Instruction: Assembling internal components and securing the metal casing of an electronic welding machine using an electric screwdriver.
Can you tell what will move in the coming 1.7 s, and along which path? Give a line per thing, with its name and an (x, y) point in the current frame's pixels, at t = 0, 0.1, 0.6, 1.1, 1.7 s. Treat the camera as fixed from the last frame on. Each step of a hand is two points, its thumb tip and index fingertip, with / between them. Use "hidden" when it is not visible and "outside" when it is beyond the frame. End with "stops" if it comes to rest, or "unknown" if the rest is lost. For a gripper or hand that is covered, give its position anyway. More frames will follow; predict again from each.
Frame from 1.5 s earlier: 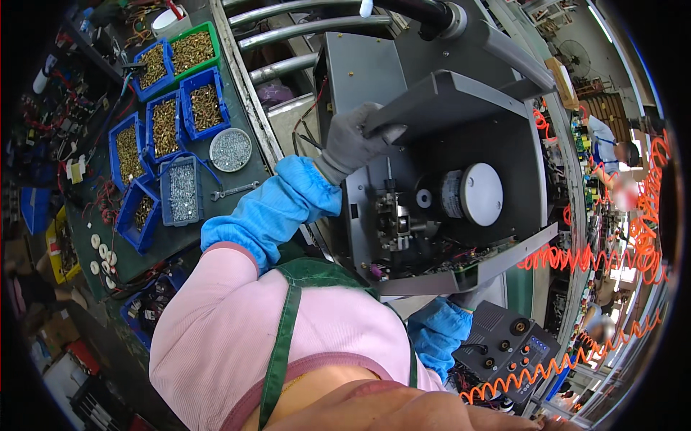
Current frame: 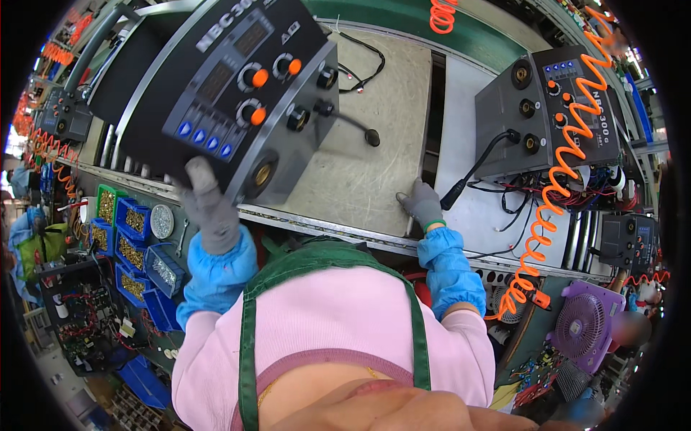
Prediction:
dark grey welding machine with open wire-spool compartment: (221, 95) (226, 84) (225, 67) (230, 40) (255, 29)
left hand: (205, 160)/(187, 143) (234, 124)/(214, 105) (342, 60)/(300, 32) (148, 141)/(147, 132) (157, 144)/(151, 131)
right hand: (399, 196)/(417, 184) (395, 195)/(415, 182) (393, 196)/(410, 184) (280, 67)/(312, 16) (303, 35)/(326, 1)

